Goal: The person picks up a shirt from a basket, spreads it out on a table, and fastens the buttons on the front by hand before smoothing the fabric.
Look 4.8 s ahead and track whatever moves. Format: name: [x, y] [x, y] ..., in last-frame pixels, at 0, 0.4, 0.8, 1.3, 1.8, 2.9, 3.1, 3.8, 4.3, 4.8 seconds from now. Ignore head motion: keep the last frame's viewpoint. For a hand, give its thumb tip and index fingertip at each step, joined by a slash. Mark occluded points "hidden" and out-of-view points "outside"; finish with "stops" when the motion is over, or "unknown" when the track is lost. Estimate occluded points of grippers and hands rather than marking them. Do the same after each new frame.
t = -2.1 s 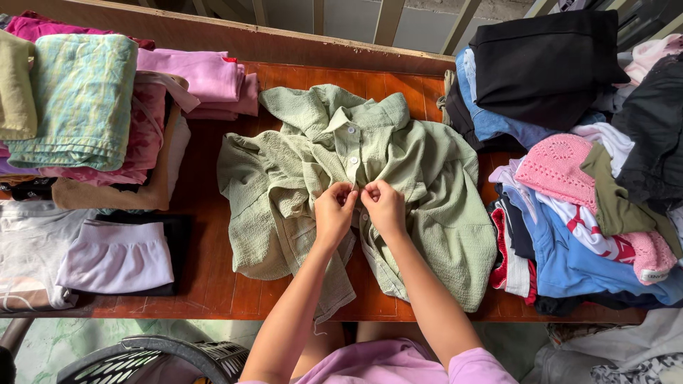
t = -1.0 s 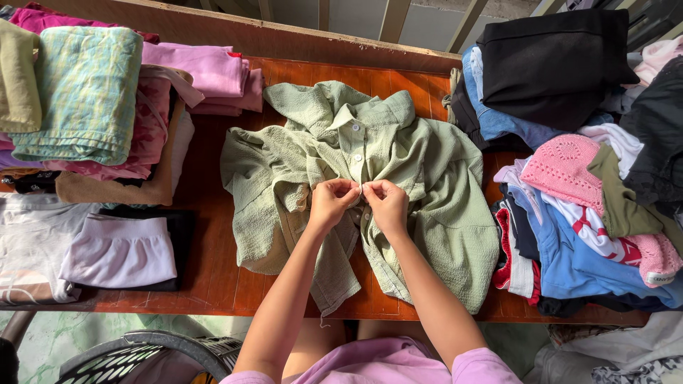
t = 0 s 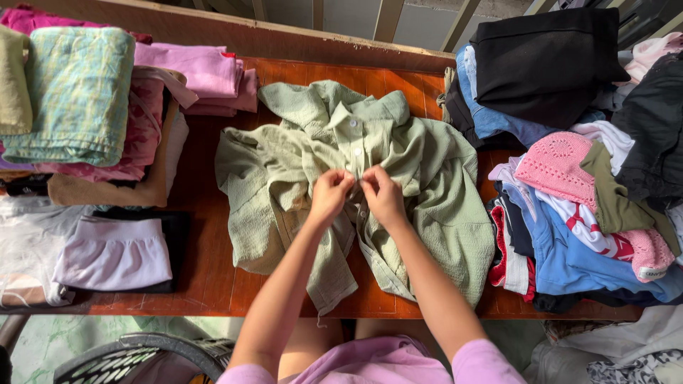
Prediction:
left hand: [352, 174]/[350, 177] [328, 191]/[323, 169] [326, 182]/[322, 179] [346, 190]/[338, 190] [336, 192]/[333, 190] [359, 170]/[345, 159] [367, 139]/[353, 127] [358, 175]/[351, 152] [340, 209]/[322, 189] [330, 185]/[329, 184]
right hand: [362, 180]/[367, 177] [389, 182]/[386, 172] [399, 163]/[396, 160] [390, 199]/[389, 189] [411, 172]/[414, 170] [371, 240]/[382, 212] [374, 250]/[367, 222] [366, 197]/[369, 180] [389, 177]/[383, 174] [371, 184]/[382, 180]

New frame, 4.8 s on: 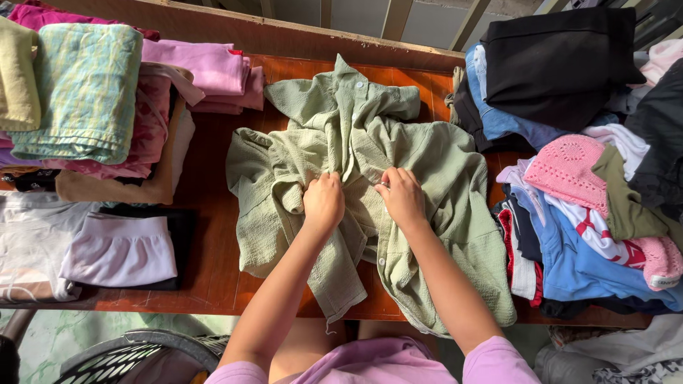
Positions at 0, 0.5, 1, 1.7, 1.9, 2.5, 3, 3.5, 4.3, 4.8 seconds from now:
left hand: [333, 188]/[333, 187] [343, 186]/[341, 183] [346, 183]/[342, 187] [338, 186]/[338, 183] [344, 185]/[342, 181] [357, 208]/[356, 193] [354, 216]/[356, 206] [355, 199]/[351, 198] [366, 213]/[359, 207] [360, 210]/[360, 207]
right hand: [375, 187]/[386, 184] [361, 190]/[353, 181] [364, 197]/[349, 185] [367, 195]/[348, 189] [365, 197]/[351, 192] [363, 181]/[368, 178] [381, 171]/[379, 170] [377, 174]/[376, 172] [372, 174]/[373, 174] [401, 188]/[396, 184]

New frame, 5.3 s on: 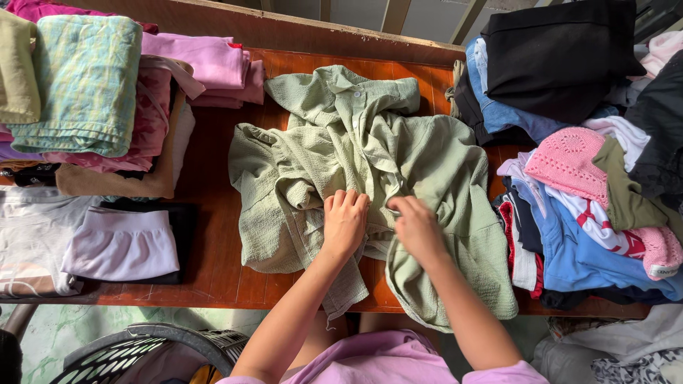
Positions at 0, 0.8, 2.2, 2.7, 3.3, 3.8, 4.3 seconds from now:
left hand: [364, 205]/[362, 200] [363, 218]/[360, 201] [354, 125]/[349, 123] [353, 109]/[356, 91] [370, 65]/[364, 60] [366, 129]/[369, 107] [368, 138]/[367, 107]
right hand: [396, 219]/[390, 202] [360, 145]/[374, 138] [388, 117]/[389, 109] [420, 84]/[435, 79] [429, 95]/[424, 96] [384, 161]/[373, 154] [388, 202]/[362, 200]

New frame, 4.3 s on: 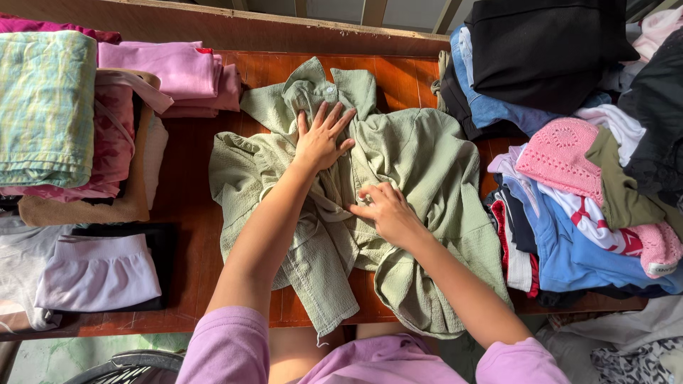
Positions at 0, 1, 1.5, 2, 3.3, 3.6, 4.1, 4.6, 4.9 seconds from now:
light green button-up shirt: [353, 181] [349, 185] [345, 184] [343, 184] [350, 178] [351, 189] [351, 193] [352, 199] [356, 184]
left hand: [354, 142]/[352, 109] [339, 204]/[334, 199] [336, 194]/[333, 195] [334, 202]/[334, 197] [349, 196]/[340, 186] [343, 193]/[332, 170] [261, 240]/[260, 208] [306, 234]/[307, 229] [348, 166]/[349, 143]
right hand: [378, 210]/[350, 210] [357, 203]/[364, 202] [346, 200]/[350, 199] [347, 199]/[348, 201] [356, 192]/[356, 194] [370, 193]/[367, 186] [345, 238]/[347, 220] [373, 224]/[367, 212] [371, 268]/[357, 240]

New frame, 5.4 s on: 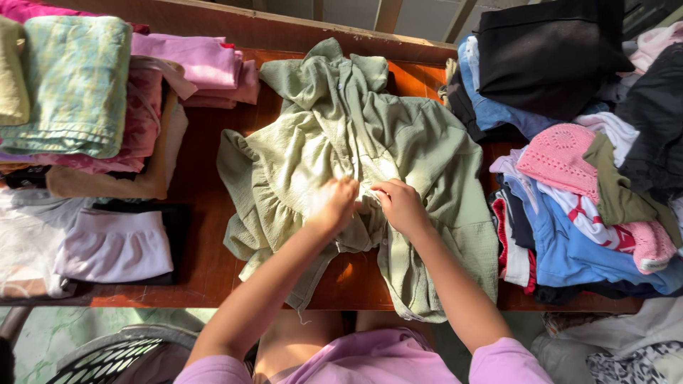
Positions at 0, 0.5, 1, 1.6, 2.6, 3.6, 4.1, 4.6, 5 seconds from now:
light green button-up shirt: [360, 172] [356, 171] [356, 172] [357, 171] [357, 171] [358, 166] [355, 149] [354, 149] [355, 154]
left hand: [355, 196]/[351, 192] [339, 188]/[334, 193] [346, 188]/[343, 190] [347, 192]/[348, 190] [356, 196]/[349, 197] [352, 190]/[354, 163] [343, 158]/[338, 134] [321, 197]/[320, 191] [340, 215]/[347, 209]
right hand: [378, 194]/[374, 187] [366, 195]/[374, 195] [357, 197]/[362, 195] [358, 194]/[361, 197] [360, 192]/[361, 197] [371, 199]/[369, 179] [393, 217]/[383, 195] [375, 204]/[381, 203] [359, 215]/[366, 215]

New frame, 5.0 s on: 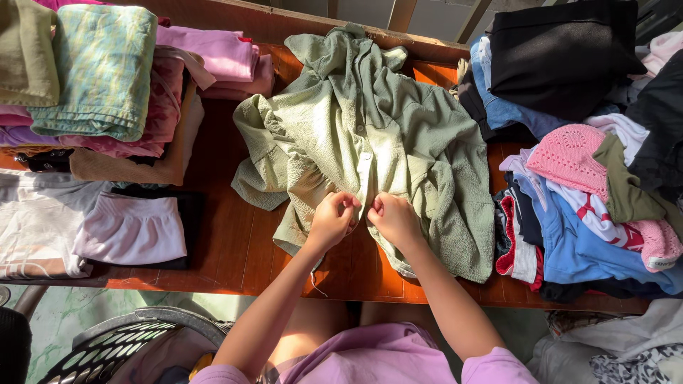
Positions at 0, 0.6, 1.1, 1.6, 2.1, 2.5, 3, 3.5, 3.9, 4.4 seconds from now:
left hand: [351, 209]/[358, 204] [361, 204]/[351, 200] [353, 197]/[346, 201] [354, 194]/[351, 199] [361, 200]/[358, 199] [364, 203]/[358, 200] [359, 199]/[358, 202] [366, 203]/[361, 198] [360, 197]/[359, 202] [325, 245]/[320, 226]
right hand: [369, 210]/[376, 210] [365, 210]/[365, 207] [361, 204]/[365, 204] [362, 203]/[364, 203] [366, 200]/[366, 203] [365, 196]/[364, 203] [367, 196]/[368, 201] [369, 195]/[367, 203] [369, 198]/[373, 198] [383, 245]/[383, 234]

